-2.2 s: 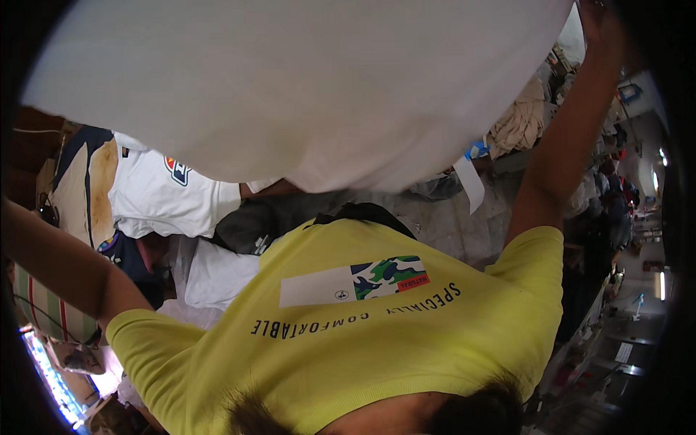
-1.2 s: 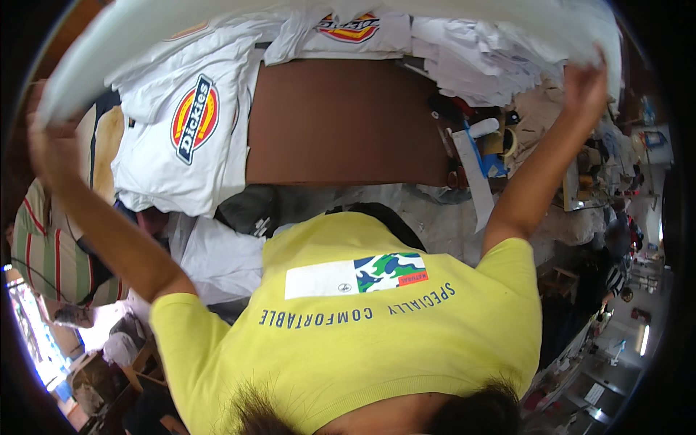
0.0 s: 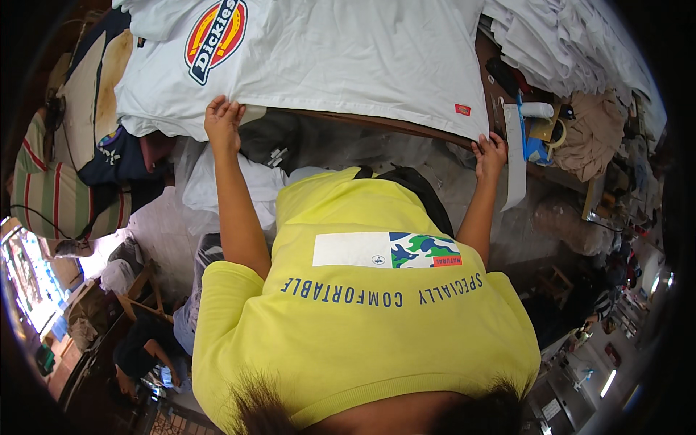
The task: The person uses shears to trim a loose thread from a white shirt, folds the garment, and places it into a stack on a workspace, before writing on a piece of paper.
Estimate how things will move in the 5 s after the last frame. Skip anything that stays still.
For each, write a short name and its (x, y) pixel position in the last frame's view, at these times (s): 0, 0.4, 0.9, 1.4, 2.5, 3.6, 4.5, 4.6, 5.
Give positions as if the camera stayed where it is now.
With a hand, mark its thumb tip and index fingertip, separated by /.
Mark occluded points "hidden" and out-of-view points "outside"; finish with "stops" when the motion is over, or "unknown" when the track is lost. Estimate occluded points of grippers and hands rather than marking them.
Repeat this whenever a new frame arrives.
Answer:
white Dickies tank top: (359, 43) (365, 45) (375, 43) (373, 47) (371, 73) (361, 89) (395, 158) (393, 186) (373, 92)
left hand: (234, 103)/(223, 97) (234, 102)/(223, 96) (241, 58)/(234, 55) (234, 81)/(227, 76) (286, 49)/(279, 42) (333, 66)/(310, 70) (155, 158)/(192, 119) (157, 160)/(183, 126) outside
right hand: (481, 135)/(490, 133) (483, 134)/(490, 133) (509, 123)/(494, 120) (474, 128)/(479, 122) (447, 77)/(451, 67) (441, 46)/(415, 52) (567, 235)/(557, 204) (571, 238)/(561, 211) (485, 23)/(470, 23)

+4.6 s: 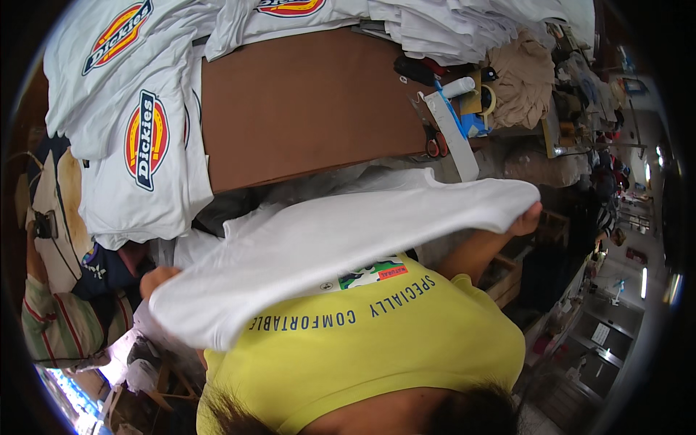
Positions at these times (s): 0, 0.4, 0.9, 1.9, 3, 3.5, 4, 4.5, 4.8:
white Dickies tank top: (332, 234) (300, 139) (300, 135) (298, 147) (302, 140) (303, 142) (303, 142) (301, 138) (298, 137)
left hand: (138, 274)/(147, 239) (196, 74)/(202, 71) (196, 165)/(190, 157) (195, 212)/(191, 209) (234, 93)/(223, 78) (298, 212)/(300, 209) (301, 198)/(292, 196) (300, 193)/(292, 187) (342, 209)/(341, 206)
right hand: (530, 200)/(510, 180) (379, 28)/(365, 34) (401, 119)/(398, 116) (412, 160)/(417, 156) (334, 76)/(345, 54) (390, 67)/(383, 65) (423, 176)/(421, 165) (415, 176)/(413, 161) (405, 178)/(407, 162)

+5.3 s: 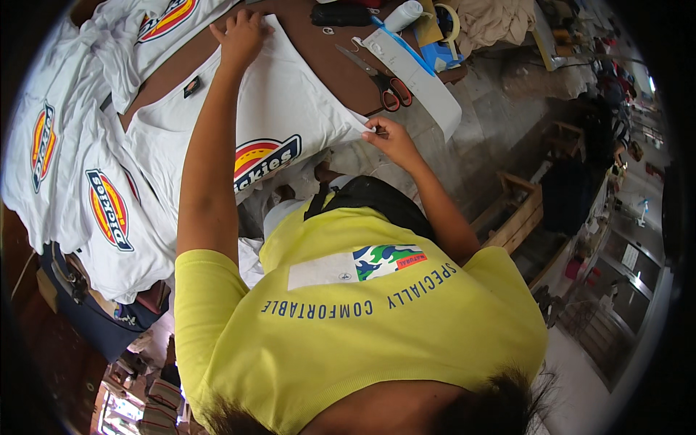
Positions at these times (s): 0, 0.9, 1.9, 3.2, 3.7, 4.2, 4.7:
white Dickies tank top: (259, 122) (247, 134) (258, 126) (253, 125) (247, 120) (265, 117) (265, 113)
left hand: (267, 25)/(259, 12) (198, 79)/(197, 69) (230, 34)/(217, 23) (131, 159)/(123, 156) (212, 225)/(201, 226) (243, 228)/(235, 216) (243, 225)/(234, 221)
right hand: (363, 136)/(366, 129) (367, 134)/(364, 126) (365, 136)/(368, 131) (248, 48)/(245, 26) (137, 127)/(131, 127) (233, 65)/(226, 61) (235, 76)/(223, 56)

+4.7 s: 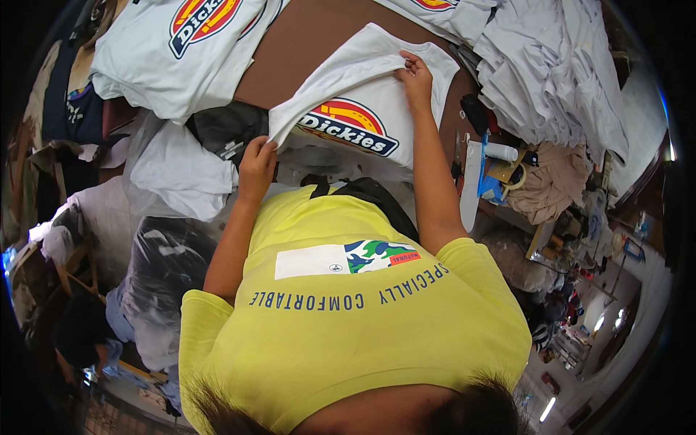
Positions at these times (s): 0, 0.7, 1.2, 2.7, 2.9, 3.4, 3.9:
white Dickies tank top: (359, 107) (362, 110) (356, 106) (362, 102) (365, 114) (361, 126) (363, 151)
left hand: (275, 153)/(277, 143) (286, 174)/(290, 166) (258, 145)/(253, 142) outside outside (295, 25)/(293, 5) (219, 47)/(229, 33)
right hand: (394, 69)/(403, 52) (410, 64)/(417, 55) (387, 32)/(387, 19) (480, 90)/(482, 91) (497, 121)/(497, 121) (501, 143)/(501, 142) (523, 185)/(528, 175)

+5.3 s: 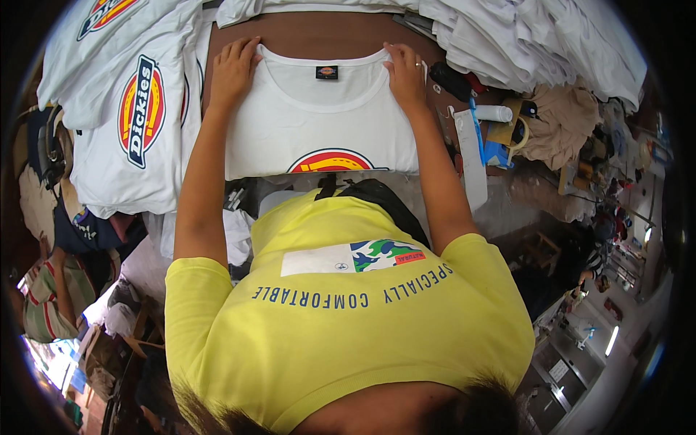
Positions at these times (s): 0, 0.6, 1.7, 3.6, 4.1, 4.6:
white Dickies tank top: (323, 128) (325, 131) (327, 141) (340, 49) (311, 58) (319, 74)
left hand: (260, 54)/(255, 37) (241, 69)/(244, 57) (246, 147)/(248, 141) unknown
right hand: (385, 62)/(389, 47) (394, 63)/(403, 57) (396, 140)/(397, 129) unknown

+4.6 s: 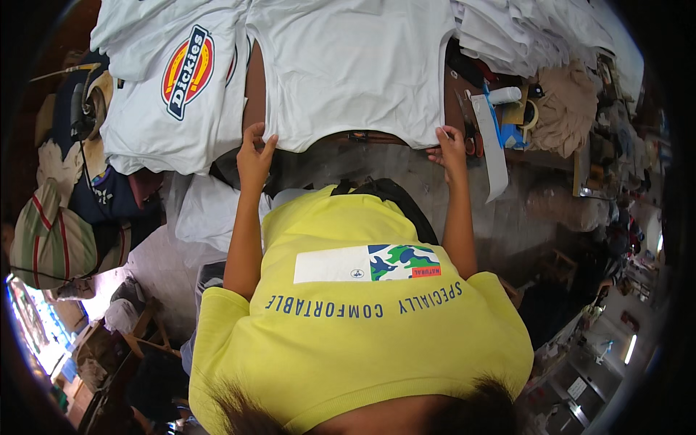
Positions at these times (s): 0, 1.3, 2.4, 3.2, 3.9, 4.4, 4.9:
white Dickies tank top: (353, 54) (350, 69) (355, 62) (350, 60) (353, 58) (399, 114) (378, 159)
left hand: (271, 137)/(262, 130) (255, 159)/(253, 155) (265, 149)/(267, 152) (262, 145)/(253, 144) (263, 144)/(265, 147) (181, 268)/(156, 205) (136, 275)/(138, 259)
right hand: (438, 132)/(441, 131) (431, 160)/(431, 161) (426, 163)/(429, 164) (424, 143)/(432, 142) (427, 156)/(435, 151) (541, 248)/(544, 244) (565, 230)/(559, 233)

